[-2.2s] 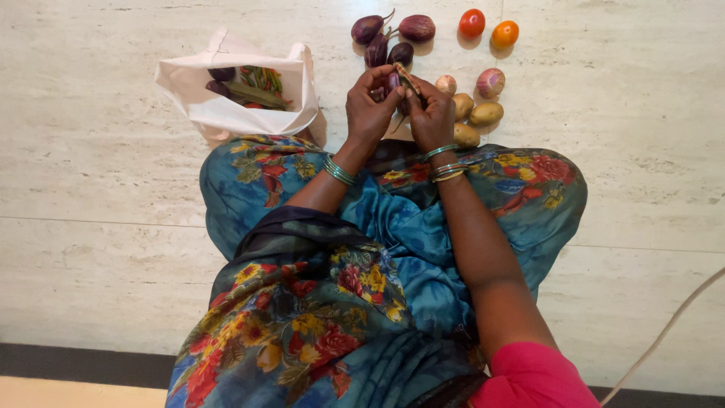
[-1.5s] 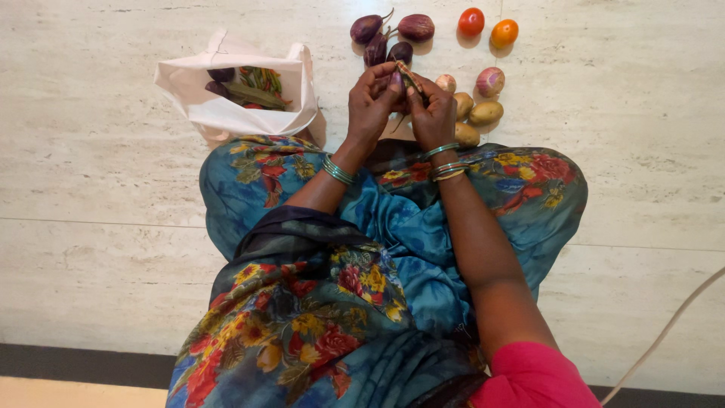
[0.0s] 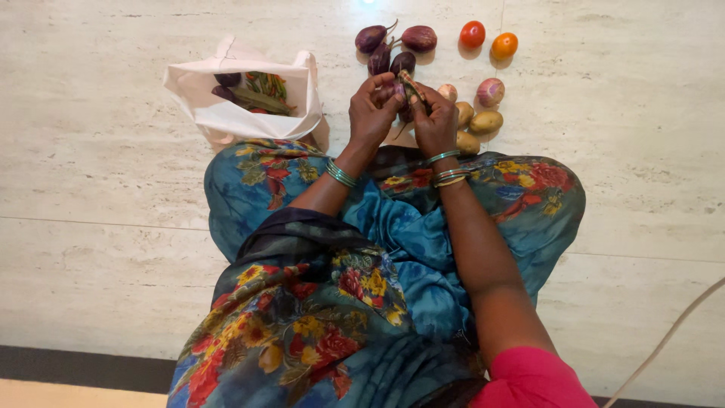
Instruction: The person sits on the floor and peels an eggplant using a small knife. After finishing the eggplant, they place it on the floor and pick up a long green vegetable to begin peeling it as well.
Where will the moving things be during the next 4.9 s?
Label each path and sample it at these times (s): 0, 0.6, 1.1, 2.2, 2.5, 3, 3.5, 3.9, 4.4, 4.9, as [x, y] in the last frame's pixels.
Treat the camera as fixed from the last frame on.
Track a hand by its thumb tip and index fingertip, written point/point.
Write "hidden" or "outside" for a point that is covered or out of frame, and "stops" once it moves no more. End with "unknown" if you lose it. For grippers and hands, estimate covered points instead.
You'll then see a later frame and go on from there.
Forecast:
small purple eggplant: [395, 92] [395, 93] [395, 94] [392, 94] [390, 94] [391, 95] [393, 90] [384, 94] [381, 92] [395, 95]
left hand: [400, 96]/[393, 77] [403, 97]/[393, 74] [409, 99]/[398, 79] [402, 97]/[393, 69] [399, 95]/[394, 68] [401, 99]/[394, 69] [404, 100]/[384, 65] [397, 100]/[384, 69] [394, 99]/[378, 72] [405, 107]/[395, 62]
right hand: [413, 95]/[411, 81] [412, 95]/[410, 80] [411, 95]/[408, 82] [409, 96]/[405, 84] [409, 96]/[405, 85] [410, 94]/[405, 85] [411, 94]/[407, 85] [407, 97]/[404, 89] [404, 99]/[402, 94] [413, 95]/[410, 85]

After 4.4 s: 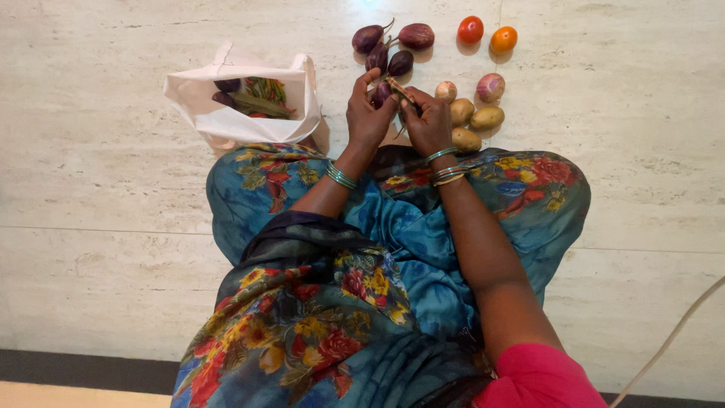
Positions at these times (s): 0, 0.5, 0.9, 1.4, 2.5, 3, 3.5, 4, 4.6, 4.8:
small purple eggplant: [381, 94] [395, 97] [394, 99] [393, 101] [394, 102] [401, 102] [395, 97] [398, 97] stops
folded green checked cloth: [401, 92] [409, 90] [409, 91] [407, 91] [408, 92] [415, 92] stops
left hand: [394, 100]/[377, 74] [405, 108]/[394, 63] [407, 108]/[391, 62] [410, 109]/[390, 63] [410, 109]/[385, 86] [416, 112]/[401, 87] [405, 102]/[392, 81] [407, 102]/[396, 82] [398, 92]/[399, 87] [395, 93]/[394, 83]

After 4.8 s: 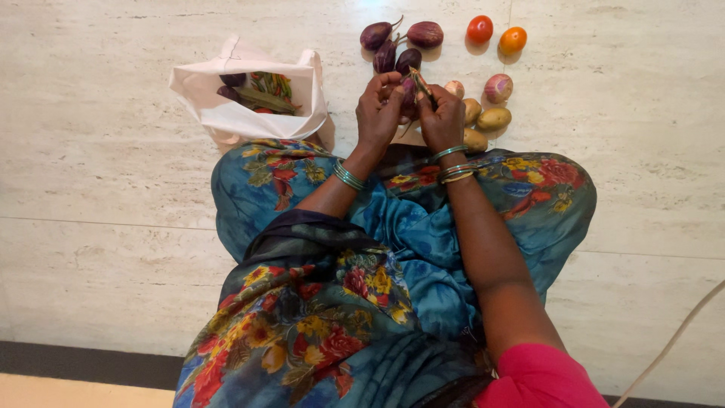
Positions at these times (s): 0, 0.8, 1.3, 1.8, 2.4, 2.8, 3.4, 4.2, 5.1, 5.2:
left hand: [400, 88]/[399, 77] [417, 97]/[407, 83] [419, 100]/[408, 79] [408, 89]/[396, 72] [413, 93]/[401, 72] [411, 93]/[404, 77] [416, 95]/[405, 73] [411, 93]/[404, 72] [401, 84]/[397, 70] [405, 87]/[396, 71]

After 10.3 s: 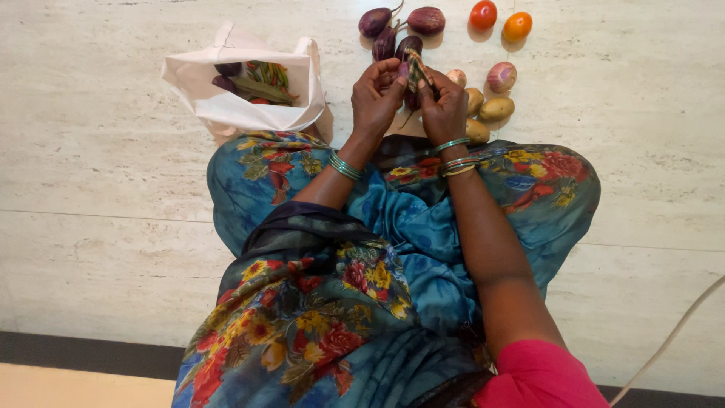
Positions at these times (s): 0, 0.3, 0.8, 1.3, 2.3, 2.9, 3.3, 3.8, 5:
small purple eggplant: [403, 73] [407, 74] [403, 75] [387, 63] [377, 73] [376, 69] [376, 68] hidden [373, 78]
folded green checked cloth: [416, 69] [419, 68] [417, 69] [423, 60] [442, 56] [440, 53] [442, 54] [445, 53] [453, 57]
left hand: [404, 76]/[399, 63] [414, 80]/[402, 60] [413, 81]/[401, 59] [396, 65]/[379, 44] [384, 78]/[373, 59] [380, 72]/[372, 58] [381, 74]/[375, 61] [381, 56]/[376, 45] [296, 82]/[275, 74]
right hand: [422, 79]/[418, 65] [424, 79]/[420, 65] [420, 79]/[417, 68] [429, 72]/[428, 66] [447, 61]/[441, 71] [444, 59]/[439, 70] [445, 58]/[441, 71] [448, 58]/[443, 68] [456, 59]/[451, 74]

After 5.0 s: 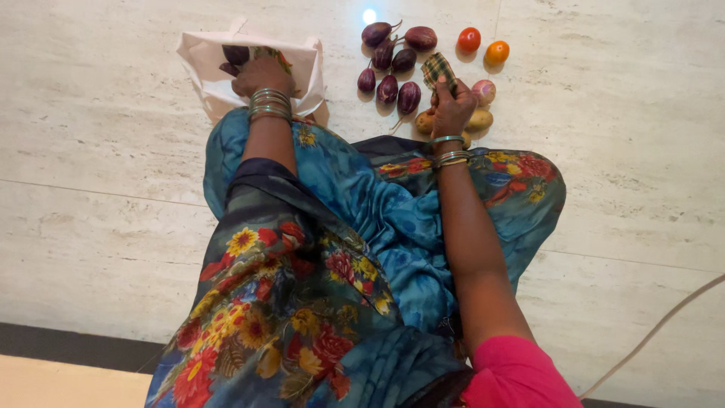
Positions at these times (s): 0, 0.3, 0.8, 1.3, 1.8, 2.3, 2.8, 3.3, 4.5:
folded green checked cloth: [438, 71] [437, 74] [435, 74] [434, 76] [433, 74] [433, 75] [407, 80] [422, 79] [420, 76]
long green ridged gourd: hidden hidden hidden hidden hidden [281, 47] [343, 39] [405, 70] [401, 79]
left hand: [286, 80]/[265, 70] [290, 98]/[267, 91] [291, 93]/[270, 78] [294, 104]/[280, 87] [282, 68]/[281, 66] [268, 23]/[264, 32] [310, 42]/[318, 47] [388, 81]/[398, 73] [395, 88]/[401, 79]
right hand: [441, 74]/[436, 87] [440, 75]/[435, 88] [438, 76]/[433, 88] [438, 78]/[433, 88] [436, 76]/[431, 88] [435, 77]/[430, 88] [411, 84]/[408, 90] [426, 79]/[419, 69] [416, 82]/[419, 65]

